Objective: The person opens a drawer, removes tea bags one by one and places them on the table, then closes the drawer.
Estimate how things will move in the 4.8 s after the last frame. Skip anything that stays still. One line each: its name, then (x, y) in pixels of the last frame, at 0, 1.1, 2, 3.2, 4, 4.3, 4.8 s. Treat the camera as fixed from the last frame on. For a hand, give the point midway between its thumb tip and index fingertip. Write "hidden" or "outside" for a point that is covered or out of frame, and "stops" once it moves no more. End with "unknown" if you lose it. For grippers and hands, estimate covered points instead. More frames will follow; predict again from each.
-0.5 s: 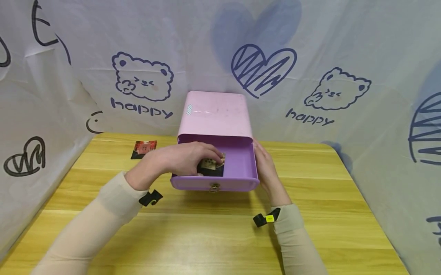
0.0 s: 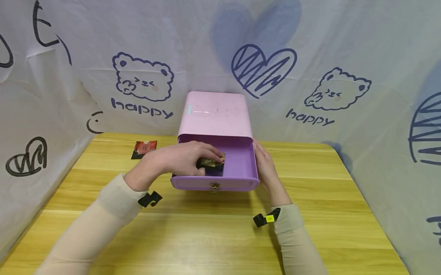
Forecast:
beige and black tea bag: (211, 163) (209, 155) (208, 145) (160, 134) (153, 144) (157, 143) (163, 143)
left hand: (213, 166) (213, 154) (208, 147) (160, 136) (155, 144) (157, 144) (164, 142)

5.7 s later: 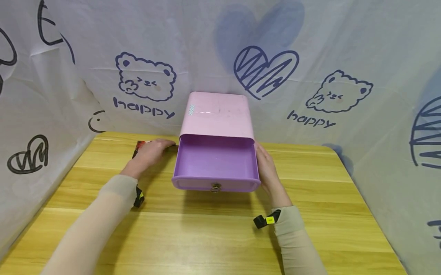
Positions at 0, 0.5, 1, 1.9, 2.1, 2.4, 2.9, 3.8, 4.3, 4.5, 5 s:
left hand: (172, 145) (175, 149) (175, 153) (172, 152) (171, 152) (171, 152) (166, 146) (162, 135) (179, 154) (193, 168) (227, 200)

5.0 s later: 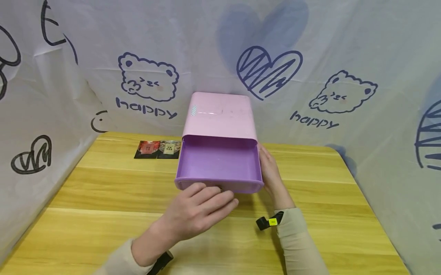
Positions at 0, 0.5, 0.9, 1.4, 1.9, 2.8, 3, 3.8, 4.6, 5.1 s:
purple drawer: (219, 165) (219, 165) (219, 165) (219, 165) (219, 165) (217, 162) (218, 160) (218, 152) (219, 145) (219, 142)
left hand: (230, 201) (228, 201) (222, 195) (221, 194) (221, 194) (219, 184) (220, 182) (220, 168) (221, 155) (222, 150)

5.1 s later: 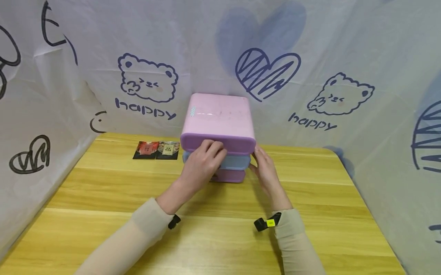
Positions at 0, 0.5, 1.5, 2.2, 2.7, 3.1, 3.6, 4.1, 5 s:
blue drawer: (226, 162) (226, 162) (226, 162) (218, 160) (217, 161) (217, 160) (217, 160) (217, 162) (216, 168)
left hand: (221, 151) (221, 151) (221, 171) (219, 169) (218, 166) (219, 166) (218, 166) (216, 168) (216, 179)

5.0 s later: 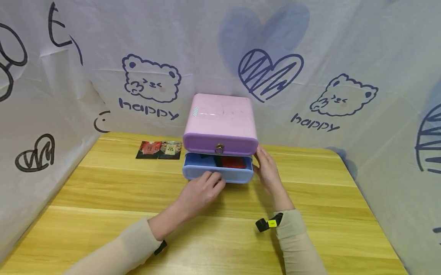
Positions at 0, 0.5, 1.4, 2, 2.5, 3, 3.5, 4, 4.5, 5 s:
blue drawer: (218, 168) (218, 172) (219, 175) (219, 178) (219, 177) (219, 181) stops
red and black tea bag: (231, 162) (231, 162) (231, 162) (231, 162) (231, 162) (231, 162) (231, 162) (231, 162) (232, 175) (233, 176)
left hand: (218, 179) (219, 186) (220, 193) (220, 198) (222, 198) (223, 201) (224, 181) (228, 177) stops

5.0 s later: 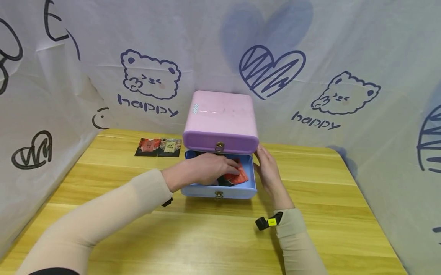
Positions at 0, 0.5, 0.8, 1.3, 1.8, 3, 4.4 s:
red and black tea bag: (234, 176) (236, 176) (236, 176) (238, 175) (239, 172) (226, 166) (198, 154)
left hand: (227, 172) (229, 176) (230, 177) (232, 175) (234, 170) (221, 164) (197, 154)

